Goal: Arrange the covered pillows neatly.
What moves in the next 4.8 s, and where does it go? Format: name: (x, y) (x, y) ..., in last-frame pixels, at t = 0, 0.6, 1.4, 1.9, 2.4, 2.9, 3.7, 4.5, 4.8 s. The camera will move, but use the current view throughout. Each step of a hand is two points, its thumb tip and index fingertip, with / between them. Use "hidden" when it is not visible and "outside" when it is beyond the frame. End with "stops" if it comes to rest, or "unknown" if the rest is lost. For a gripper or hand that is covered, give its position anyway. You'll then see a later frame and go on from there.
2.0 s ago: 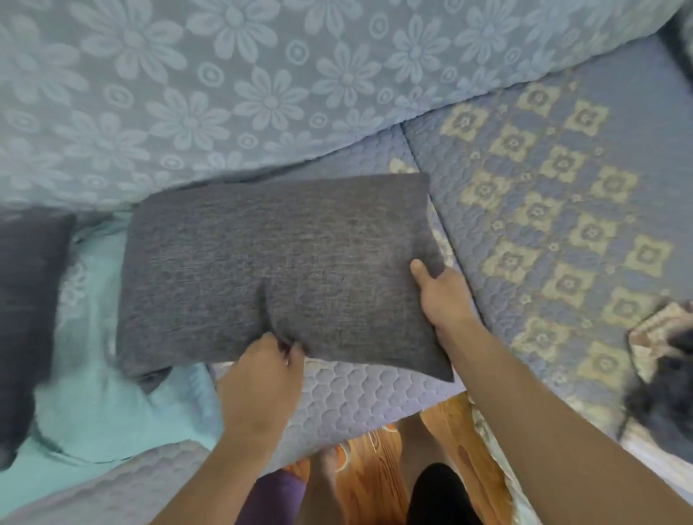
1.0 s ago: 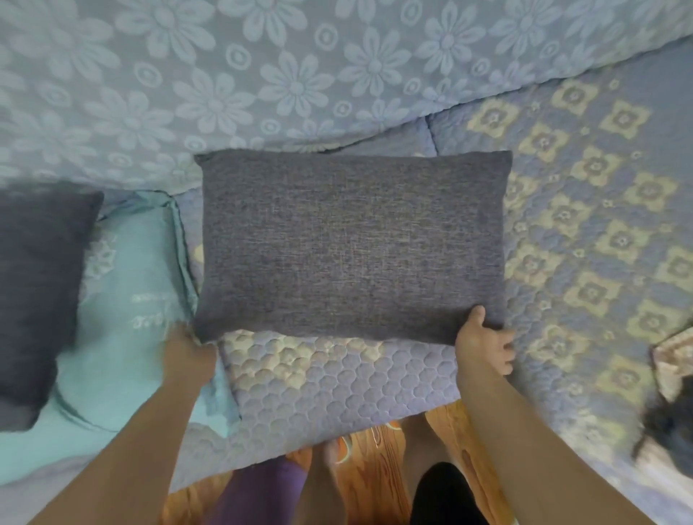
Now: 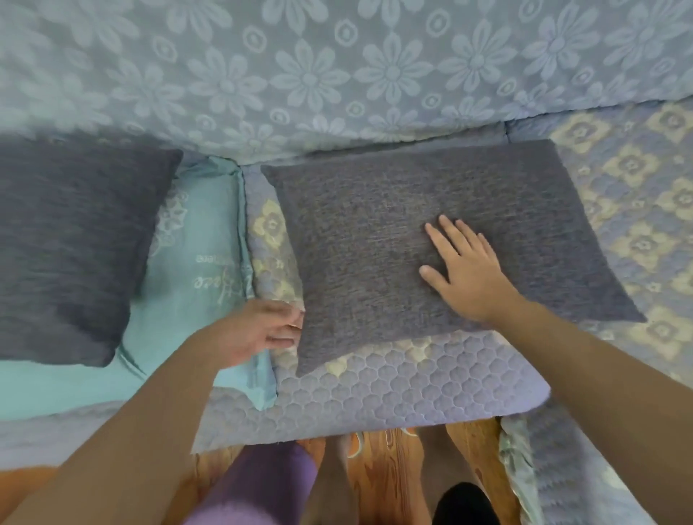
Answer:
dark gray rectangular pillow: (433, 244) (433, 253) (410, 252) (460, 221) (463, 224) (404, 238) (388, 239) (399, 255) (403, 250)
left hand: (303, 316)/(308, 321) (292, 270)/(295, 263) (314, 207)/(310, 204) (270, 188)/(280, 177) (376, 239)/(332, 198) (210, 200)/(206, 195) (389, 242)/(373, 212) (433, 255)/(405, 243) (412, 239)/(396, 258)
right hand: (424, 265)/(430, 224) (416, 292)/(423, 248) (274, 169)/(291, 160) (433, 53)/(458, 94) (309, 94)/(319, 117) (478, 231)/(483, 198) (444, 185)/(462, 165) (502, 191)/(515, 185) (498, 197)/(504, 193)

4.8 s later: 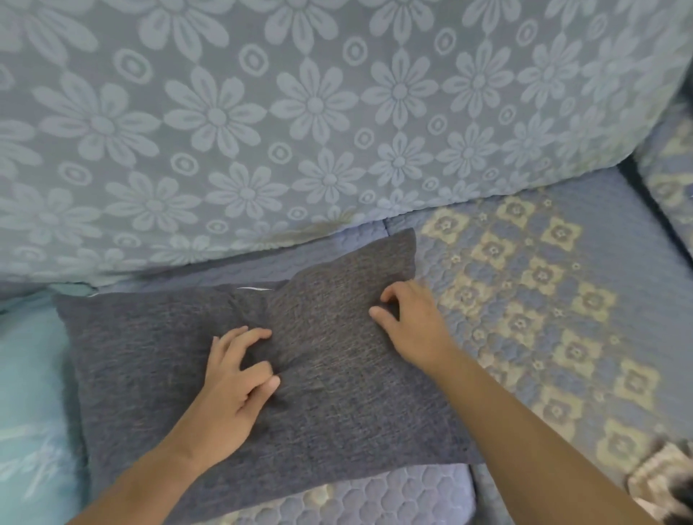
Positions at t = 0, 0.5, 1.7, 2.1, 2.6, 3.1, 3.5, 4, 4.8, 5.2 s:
dark gray rectangular pillow: (271, 384) (227, 423) (196, 460) (275, 510) outside (366, 387) (395, 378) (406, 346) (609, 300) (692, 135)
left hand: (275, 372)/(263, 395) (215, 405)/(206, 421) (167, 437)/(157, 449) (162, 490)/(157, 438) (152, 394)/(205, 402) (281, 457)/(280, 436) (253, 379)/(230, 371) (276, 354)/(277, 310) (448, 265)/(398, 268) (550, 223)/(522, 167)
right hand: (370, 307)/(377, 299) (388, 344)/(371, 348) (382, 373)/(385, 335) (427, 374)/(436, 361) (112, 514)/(114, 496) (120, 378)/(111, 359) (396, 350)/(385, 315) (447, 288)/(454, 260) outside/(665, 262) (606, 205)/(626, 187)

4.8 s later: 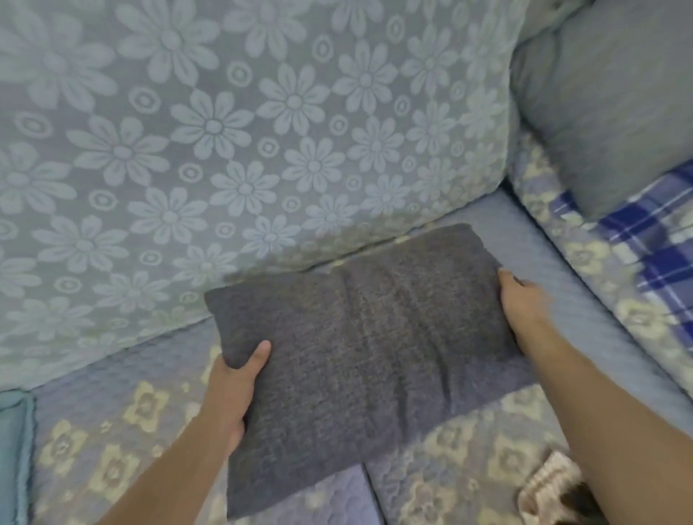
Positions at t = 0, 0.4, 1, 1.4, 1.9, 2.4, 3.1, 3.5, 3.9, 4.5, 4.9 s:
dark gray rectangular pillow: (374, 357) (447, 203) (353, 265) stops
dark gray rectangular pillow: outside outside outside outside outside outside (149, 499) (158, 510) (162, 517) (178, 506) (248, 494)
left hand: (273, 338)/(256, 339) (387, 275)/(358, 231) (200, 433)/(198, 397) outside outside outside (117, 524)/(125, 509) (192, 510)/(190, 459) outside outside outside/(9, 523)
right hand: (505, 262)/(505, 287) (438, 249)/(463, 226) (249, 371)/(264, 349) outside outside outside/(244, 509) (191, 490)/(225, 458) (218, 428)/(245, 390) (207, 497)/(245, 453) outside/(151, 486) outside

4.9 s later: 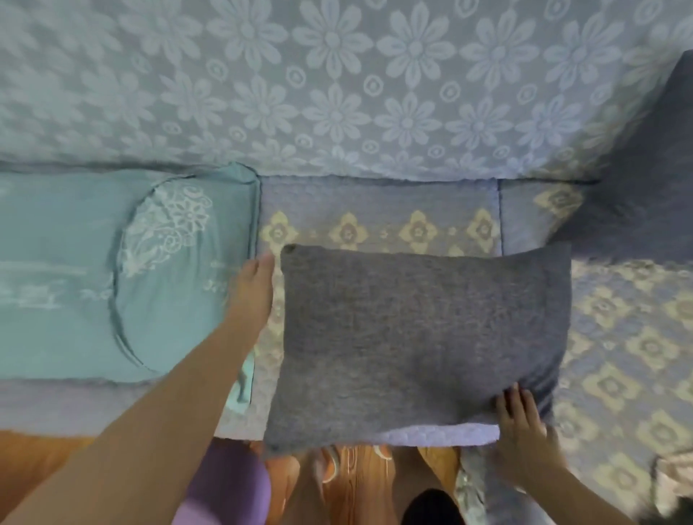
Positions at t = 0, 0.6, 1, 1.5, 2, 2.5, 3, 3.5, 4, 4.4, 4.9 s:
dark gray rectangular pillow: (420, 341) (414, 360) (399, 384) (398, 378) (396, 361) (390, 365) (389, 371) (389, 369) (389, 362) (391, 357) (403, 323)
left hand: (271, 250)/(282, 265) (283, 279)/(317, 280) (316, 317)/(330, 288) (324, 294)/(312, 321) (289, 287)/(286, 284) (302, 301)/(286, 303) (291, 303)/(292, 305) (268, 299)/(278, 301) (269, 309)/(270, 303) (234, 269)/(251, 261) (340, 356)/(338, 323)
right hand: (487, 460)/(504, 424) (354, 309)/(349, 302) (337, 319)/(334, 301) (346, 299)/(351, 322) (326, 318)/(324, 309) (300, 293)/(301, 288) (293, 294)/(302, 309) (299, 301)/(289, 294) (290, 306)/(284, 289) (314, 321)/(345, 290) (379, 260)/(389, 225)

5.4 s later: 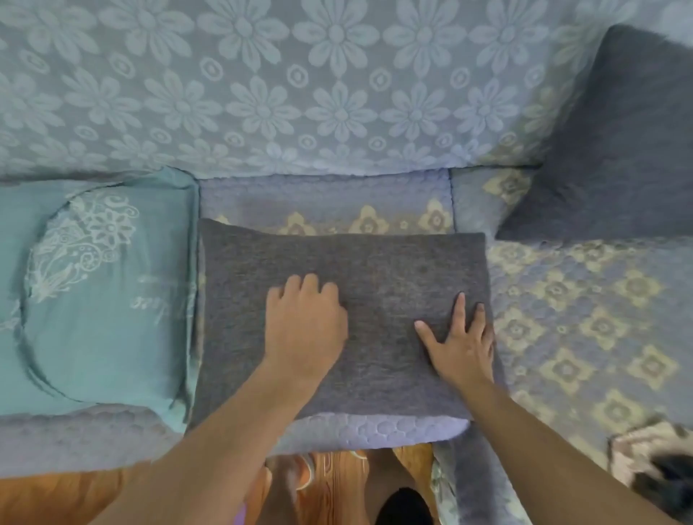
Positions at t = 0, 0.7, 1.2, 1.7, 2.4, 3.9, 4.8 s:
dark gray rectangular pillow: (346, 325) (316, 333) (316, 336) (310, 326) (297, 326) (315, 356) (309, 346)
left hand: (337, 302)/(329, 302) (358, 336)/(357, 299) (329, 364)/(329, 322) (306, 338)/(298, 301) (348, 369)/(382, 334) (262, 331)/(249, 345) (282, 320)/(279, 343)
right hand: (421, 318)/(467, 293) (377, 346)/(388, 312) (366, 375)/(383, 339) (444, 419)/(459, 397) (488, 456)/(487, 449) (358, 330)/(360, 302) (372, 319)/(378, 344)

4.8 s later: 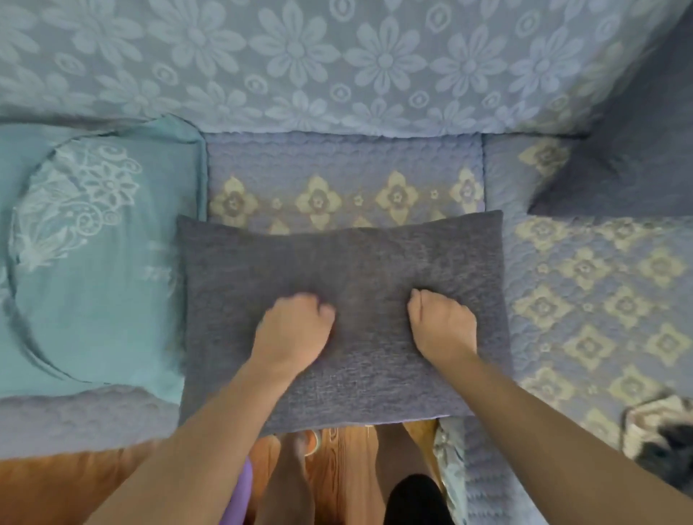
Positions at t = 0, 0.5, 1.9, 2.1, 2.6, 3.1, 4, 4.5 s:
dark gray rectangular pillow: (346, 325) (349, 326) (421, 317) (418, 315) (431, 305) (422, 311) (423, 313) (507, 76)
left hand: (320, 297)/(318, 322) (232, 294)/(182, 298) (381, 190)/(381, 203) (322, 225)/(311, 228) (409, 219)/(400, 224) (404, 250)/(392, 229) (349, 265)/(273, 251) (351, 33)/(297, 56)
right hand: (410, 297)/(417, 322) (451, 280)/(479, 278) (453, 324)/(445, 271) (457, 328)/(450, 273) (448, 318)/(442, 273) (464, 210)/(470, 217) (539, 245)/(545, 276) outside/(687, 80)

